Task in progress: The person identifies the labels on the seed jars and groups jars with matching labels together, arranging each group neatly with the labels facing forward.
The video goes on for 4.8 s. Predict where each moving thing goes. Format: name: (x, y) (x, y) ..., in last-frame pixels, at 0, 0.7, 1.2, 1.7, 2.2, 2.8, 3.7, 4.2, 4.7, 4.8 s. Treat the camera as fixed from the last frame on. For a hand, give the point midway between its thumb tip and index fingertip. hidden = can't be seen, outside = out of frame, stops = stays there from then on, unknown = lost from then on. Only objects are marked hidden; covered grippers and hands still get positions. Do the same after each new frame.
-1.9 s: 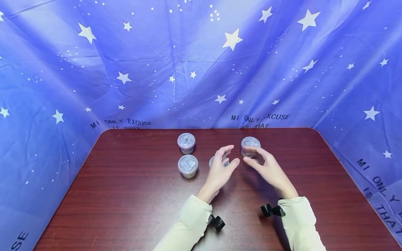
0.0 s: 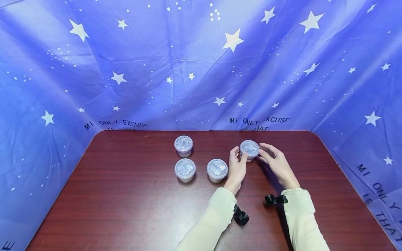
clear lidded seed jar with purple label: (249, 150) (250, 151) (254, 147) (253, 146) (248, 145) (239, 147) (217, 154) (210, 160) (207, 163) (208, 163)
left hand: (245, 150) (250, 151) (253, 148) (251, 147) (246, 145) (236, 147) (213, 154) (205, 156) (201, 156) (201, 156)
right hand: (264, 148) (262, 149) (267, 147) (266, 145) (262, 145) (253, 146) (231, 154) (223, 156) (219, 156) (219, 156)

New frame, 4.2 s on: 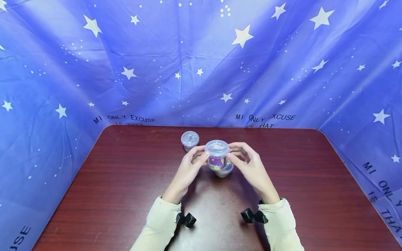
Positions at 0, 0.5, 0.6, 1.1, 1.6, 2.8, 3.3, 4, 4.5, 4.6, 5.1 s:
clear lidded seed jar with purple label: (217, 155) (214, 158) (215, 158) (213, 158) stops
right hand: (230, 151) (226, 151) (226, 151) (223, 152) stops

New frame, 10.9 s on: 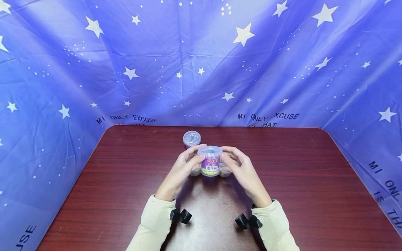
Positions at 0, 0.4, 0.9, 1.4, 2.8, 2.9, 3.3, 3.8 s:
clear lidded seed jar with purple label: (210, 161) (210, 162) (210, 161) (213, 152) (219, 139) stops
left hand: (208, 151) (208, 151) (208, 150) (211, 142) (216, 134) (216, 134) (217, 135) (217, 138)
right hand: (223, 153) (222, 153) (222, 153) (226, 145) (230, 135) (230, 135) (229, 137) (229, 140)

